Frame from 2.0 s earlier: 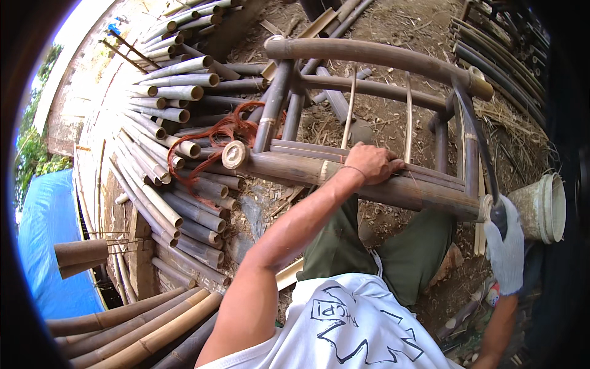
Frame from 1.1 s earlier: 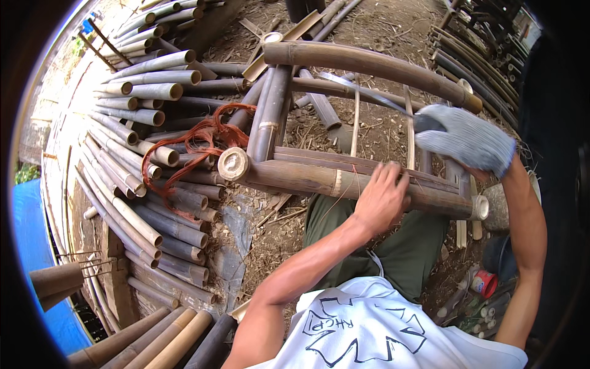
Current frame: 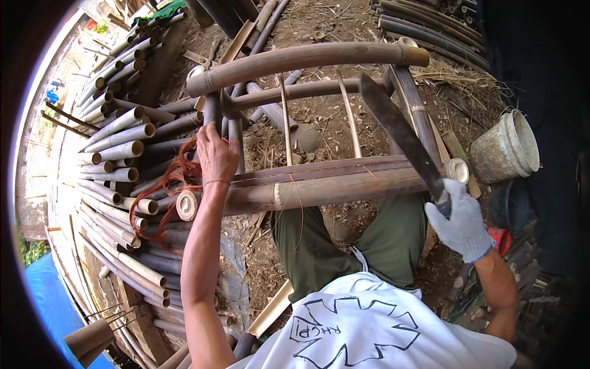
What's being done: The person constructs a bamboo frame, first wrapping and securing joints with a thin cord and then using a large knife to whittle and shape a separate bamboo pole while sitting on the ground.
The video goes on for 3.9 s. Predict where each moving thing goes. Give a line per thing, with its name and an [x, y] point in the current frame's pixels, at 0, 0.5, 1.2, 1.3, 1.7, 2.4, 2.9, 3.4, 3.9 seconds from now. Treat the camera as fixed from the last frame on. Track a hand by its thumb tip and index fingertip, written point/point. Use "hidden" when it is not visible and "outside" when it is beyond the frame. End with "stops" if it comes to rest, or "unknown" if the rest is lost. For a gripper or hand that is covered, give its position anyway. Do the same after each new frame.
bamboo chair frame: [318, 127] [320, 127] [311, 126] [309, 123] [294, 121] [290, 117] [295, 114] [300, 121] [299, 121]
large knife: [406, 138] [391, 142] hidden hidden hidden hidden hidden hidden hidden
left hand: [231, 137]/[213, 127] [275, 173]/[268, 175] [269, 178]/[247, 177] [273, 178]/[250, 176] [278, 183]/[257, 178] [270, 186]/[256, 178] [274, 177]/[259, 176] [288, 163]/[270, 168] [286, 162]/[277, 165]
right hand: [431, 209]/[441, 193] [428, 208]/[437, 200] [383, 179]/[396, 153] [324, 172]/[333, 153] [314, 175]/[332, 164] [320, 174]/[333, 163] [308, 169]/[317, 162] [300, 170]/[313, 165] [295, 172]/[312, 166]

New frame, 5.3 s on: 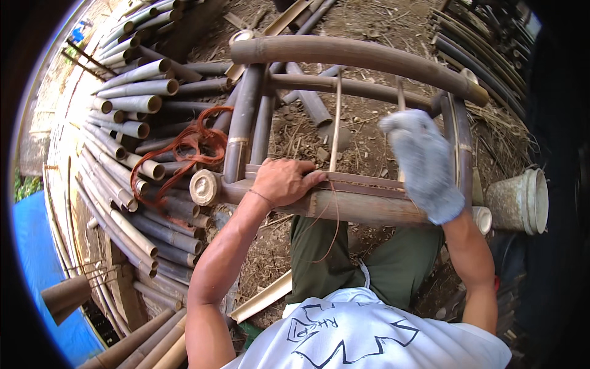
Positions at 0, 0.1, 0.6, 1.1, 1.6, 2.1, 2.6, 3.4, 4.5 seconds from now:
bamboo chair frame: [355, 129] [362, 128] [388, 137] [384, 135] [383, 129] [373, 135] [372, 136] [386, 143] [382, 140]
thin orange cord: hidden hidden [409, 203] [404, 201] [398, 199] [420, 231] [411, 205] [452, 225] [462, 242]
left hand: [325, 175]/[310, 176] [323, 172]/[308, 173] [358, 215]/[371, 164] [394, 201]/[386, 181] [388, 178]/[381, 176] [392, 176]/[379, 177] [390, 185]/[384, 180] [402, 228]/[422, 183] [429, 222]/[445, 193]
right hand: [392, 141]/[388, 132] [345, 150]/[351, 139] [404, 233]/[442, 184] [427, 226]/[442, 187] [388, 232]/[412, 221] [416, 271]/[411, 270] [418, 228]/[422, 225] [487, 237]/[480, 231] [472, 260]/[465, 258]

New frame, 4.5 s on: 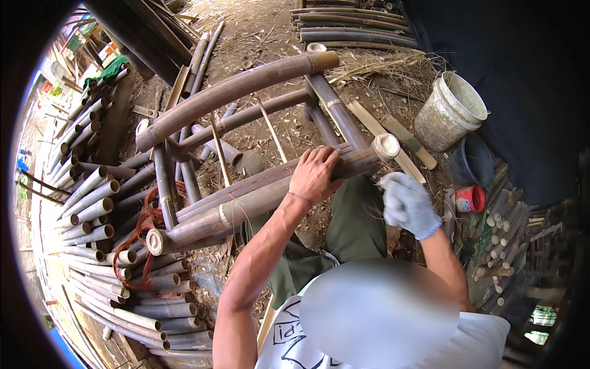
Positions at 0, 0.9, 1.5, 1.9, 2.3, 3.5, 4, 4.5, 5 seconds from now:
thin orange cord: [369, 173] [296, 168] [353, 169] [289, 168] [293, 171] [303, 182] [290, 169] stops
thin orange cord: [242, 208] [242, 208] [242, 208] [242, 208] [242, 208] [242, 208] [256, 218] [310, 213] [261, 214]
left hand: [340, 180]/[335, 148] [281, 162]/[285, 159] [270, 146]/[273, 147] [283, 161]/[278, 168] [285, 170]/[282, 166] [280, 164]/[275, 160] [291, 247]/[288, 245] [239, 219]/[221, 195] [291, 264]/[282, 261]
right hand: [393, 181]/[385, 185] [297, 157]/[298, 157] [450, 200]/[441, 205] [463, 198]/[474, 178] [306, 176]/[315, 173] [332, 224]/[330, 218] [410, 182]/[428, 165] [347, 200]/[338, 199] [518, 166]/[523, 164]

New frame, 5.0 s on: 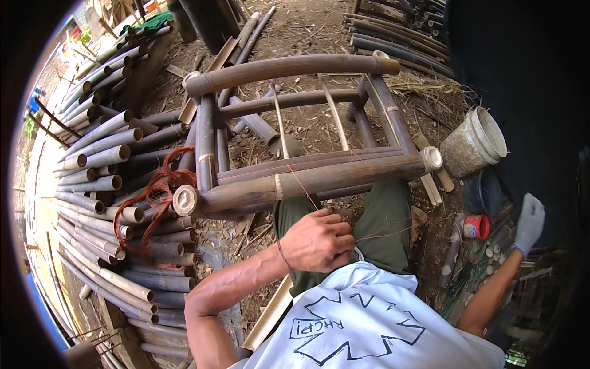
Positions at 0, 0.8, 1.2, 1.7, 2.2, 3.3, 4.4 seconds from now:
thin orange cord: [309, 196] [286, 215] [340, 188] [277, 163] [274, 166] [286, 169] [302, 191]
left hand: [342, 247]/[335, 243] [289, 234]/[281, 245] [323, 174]/[308, 174] [275, 155]/[281, 152] [263, 147]/[265, 154] [354, 251]/[348, 235] [282, 163]/[275, 152]
right hand: [528, 196]/[532, 196] [302, 211]/[293, 190] [351, 199]/[345, 173] [298, 142]/[298, 145] [303, 129]/[307, 113] [314, 155]/[312, 153] [334, 235]/[326, 227]

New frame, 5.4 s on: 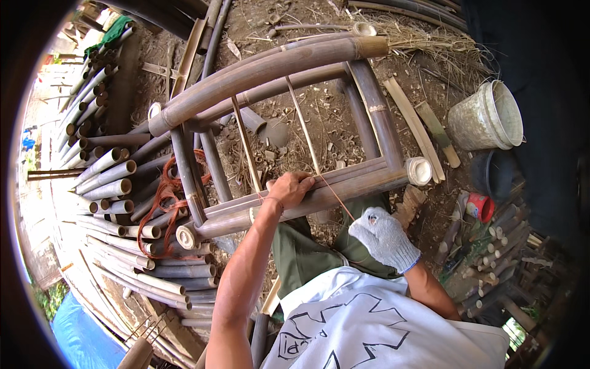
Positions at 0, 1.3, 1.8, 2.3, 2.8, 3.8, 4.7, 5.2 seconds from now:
bamboo chair frame: [281, 137] [295, 141] [293, 142] [291, 145] [313, 143] [310, 153] stops
large knife: hidden hidden hidden hidden [423, 228] [423, 228] [415, 220] [461, 248]
thin orange cord: [337, 197] hidden [315, 176] hidden hidden hidden hidden hidden
long bamboo strip: hidden hidden hidden hidden hidden [415, 163] [469, 248] [460, 260]
left hand: [311, 181]/[309, 179] [365, 179]/[353, 138] [373, 185]/[362, 153] [371, 182]/[360, 150] [363, 179]/[361, 137] [456, 168]/[450, 163] [489, 244]/[495, 229] [456, 258]/[466, 254]
right hand: [353, 234]/[352, 229] [324, 228]/[326, 225] [353, 214]/[345, 211] [408, 287]/[400, 275] [425, 263]/[435, 259] [409, 248]/[410, 245] [408, 243]/[420, 234] [447, 296]/[455, 281]

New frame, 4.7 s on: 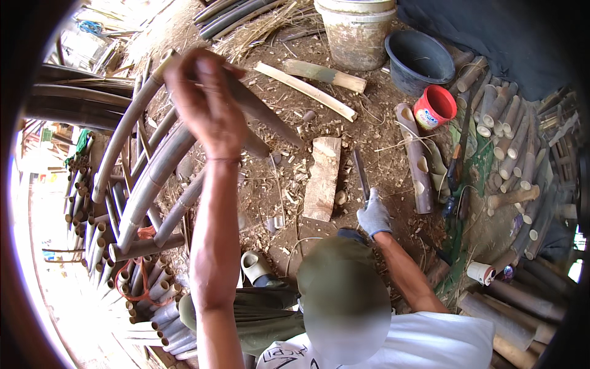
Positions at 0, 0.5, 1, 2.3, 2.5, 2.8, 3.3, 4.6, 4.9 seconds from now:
large knife: [361, 177] [330, 133] [295, 153] [316, 143] [324, 128] [335, 115] [334, 128] [361, 167] [336, 178]
long bamboo strip: [254, 101] [290, 139] [291, 153] [290, 134] [305, 108] [322, 91] [299, 113] [255, 166] [277, 170]
split-off bamboo strip: hidden hidden hidden hidden hidden [343, 60] [316, 97] [362, 95] [362, 95]
left hand: [207, 57]/[194, 41] [279, 141]/[262, 116] [285, 158]/[272, 135] [360, 53]/[327, 61] [315, 28]/[304, 33] [280, 19]/[312, 21] [330, 41]/[314, 45] [157, 179]/[199, 183] [189, 198]/[223, 190]
right hand: [363, 209]/[376, 189] [366, 237]/[368, 198] [339, 252]/[345, 210] [339, 195]/[342, 178] [339, 194]/[344, 183] [370, 208]/[368, 180] [352, 174]/[365, 164] [371, 195]/[373, 195] [355, 198]/[358, 198]

